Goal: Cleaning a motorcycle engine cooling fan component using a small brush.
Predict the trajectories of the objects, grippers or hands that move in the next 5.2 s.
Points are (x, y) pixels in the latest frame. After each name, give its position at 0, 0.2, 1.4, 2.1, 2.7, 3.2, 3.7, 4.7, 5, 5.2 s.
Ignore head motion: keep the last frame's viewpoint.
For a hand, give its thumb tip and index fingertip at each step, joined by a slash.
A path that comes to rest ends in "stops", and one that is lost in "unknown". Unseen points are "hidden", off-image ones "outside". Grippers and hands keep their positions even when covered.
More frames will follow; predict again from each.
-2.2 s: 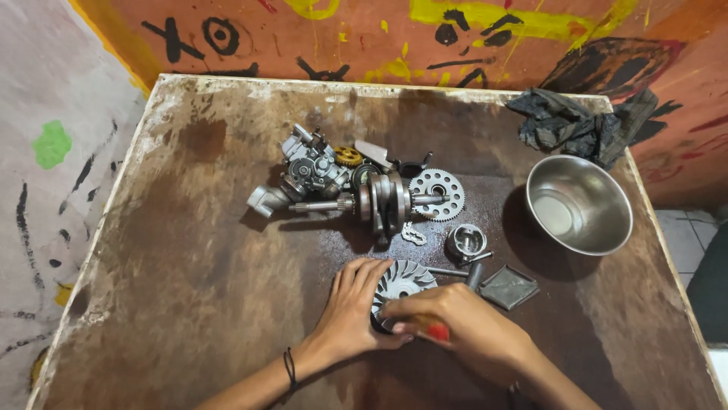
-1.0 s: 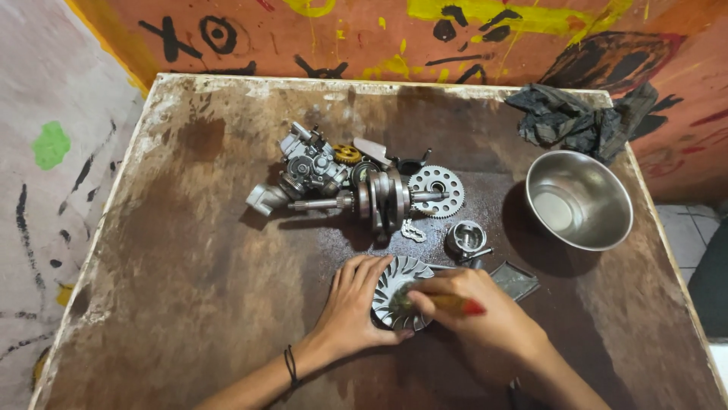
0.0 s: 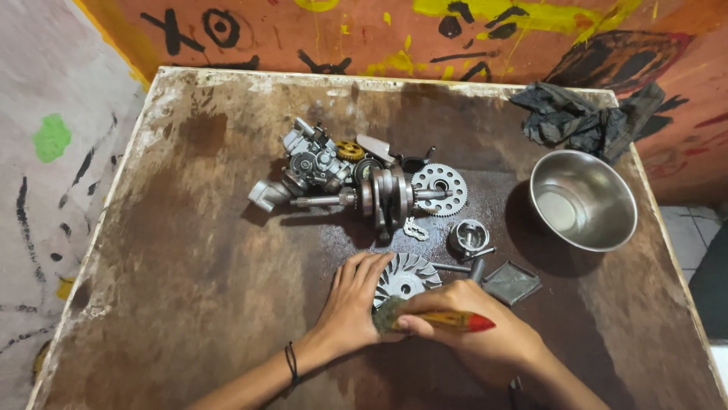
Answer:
small brush with red-tipped yellow handle: (435, 319) (438, 307) (443, 295) (442, 316) (443, 315) (452, 293) (442, 306) (444, 288) (443, 288) (430, 304)
right hand: (402, 323)/(401, 321) (407, 299)/(403, 292) (414, 290)/(418, 287) (416, 314)/(419, 307) (417, 310)/(419, 302) (428, 284)/(433, 280) (413, 303)/(416, 301) (412, 281)/(420, 280) (416, 282)/(417, 281) (403, 303)/(405, 299)

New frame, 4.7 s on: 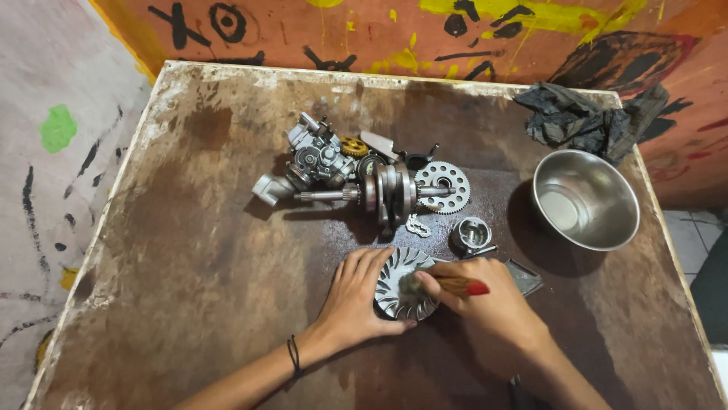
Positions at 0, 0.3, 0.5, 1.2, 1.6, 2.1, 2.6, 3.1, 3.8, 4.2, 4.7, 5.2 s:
small brush with red-tipped yellow handle: (446, 285) (445, 285) (432, 300) (438, 297) (444, 292) (435, 301) (440, 290) (433, 302) (433, 303) (435, 304) (443, 294) (435, 306)
right hand: (414, 277)/(423, 278) (419, 278)/(419, 278) (405, 299)/(408, 295) (408, 299)/(409, 294) (414, 289)/(415, 286) (406, 298)/(406, 288) (412, 286)/(414, 282) (406, 298)/(408, 286) (406, 298)/(407, 290) (407, 300)/(409, 293) (414, 291)/(416, 288) (405, 306)/(408, 298)

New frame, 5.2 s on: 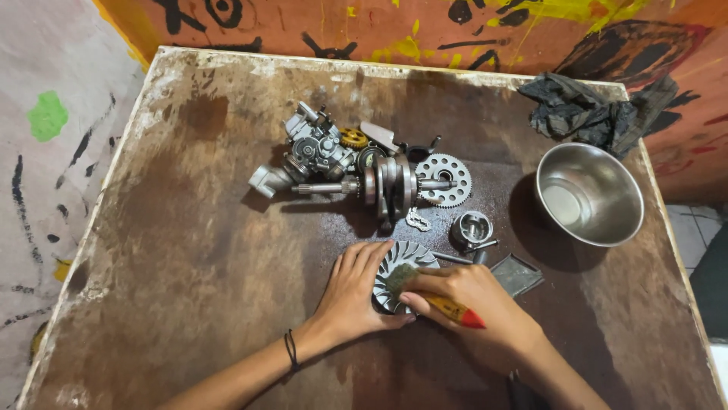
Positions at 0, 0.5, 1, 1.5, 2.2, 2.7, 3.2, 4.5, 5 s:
small brush with red-tipped yellow handle: (436, 301) (444, 287) (433, 297) (435, 305) (437, 295) (441, 296) (442, 292) (439, 287) (435, 300)
right hand: (405, 301)/(408, 292) (416, 282)/(414, 278) (402, 296)/(409, 293) (400, 305)/(402, 303) (406, 291)/(405, 290) (410, 291)/(411, 290) (411, 287)/(415, 292) (411, 282)/(416, 282) (404, 293)/(410, 299)

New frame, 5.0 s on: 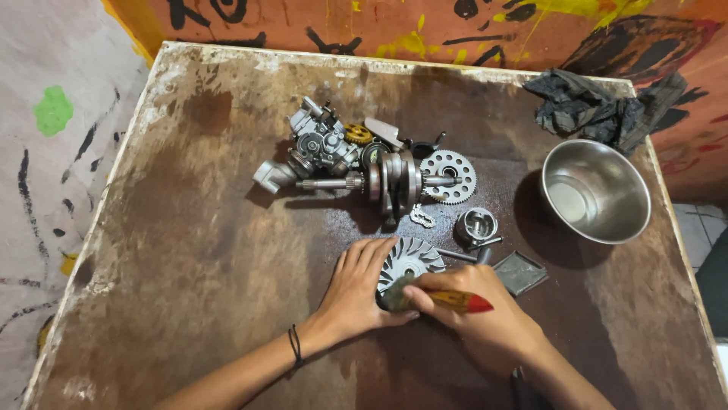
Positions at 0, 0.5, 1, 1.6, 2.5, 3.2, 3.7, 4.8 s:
right hand: (409, 290)/(414, 297) (416, 280)/(420, 280) (412, 287)/(411, 284) (411, 289)/(411, 288) (410, 299)/(413, 298) (410, 301)/(410, 299) (416, 277)/(417, 276) (412, 276)/(417, 276)

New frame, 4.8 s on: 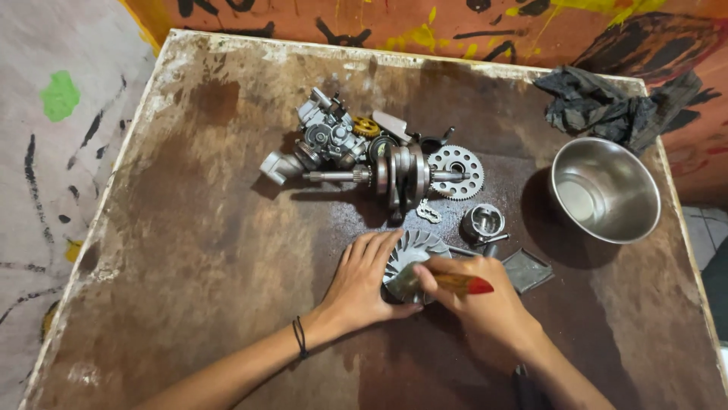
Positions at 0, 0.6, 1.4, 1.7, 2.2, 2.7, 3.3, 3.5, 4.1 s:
small brush with red-tipped yellow handle: (442, 281) (449, 288) (449, 273) (454, 268) (452, 276) (457, 265) (456, 274) (442, 283) (458, 271)
right hand: (418, 271)/(422, 272) (419, 280)/(421, 280) (420, 264)/(418, 257) (427, 261)/(429, 260) (421, 275)/(419, 272) (425, 259)/(429, 256) (422, 267)/(427, 271) (411, 276)/(412, 275) (430, 264)/(430, 256)

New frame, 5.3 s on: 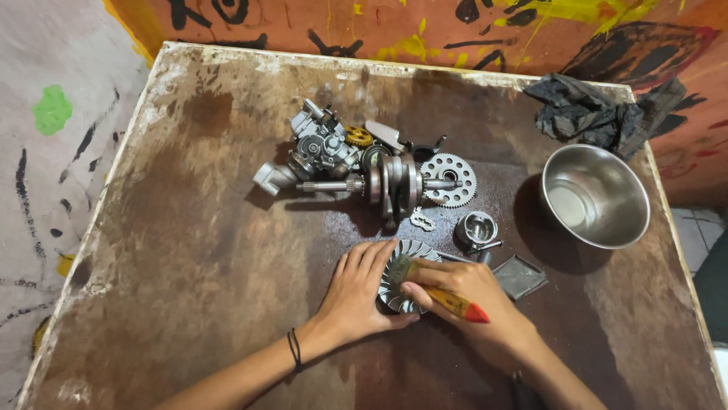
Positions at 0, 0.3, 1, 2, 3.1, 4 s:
right hand: (408, 289)/(409, 280) (409, 282)/(413, 279) (406, 283)/(406, 277) (407, 283)/(410, 283) (410, 290)/(409, 294) (410, 274)/(413, 275)

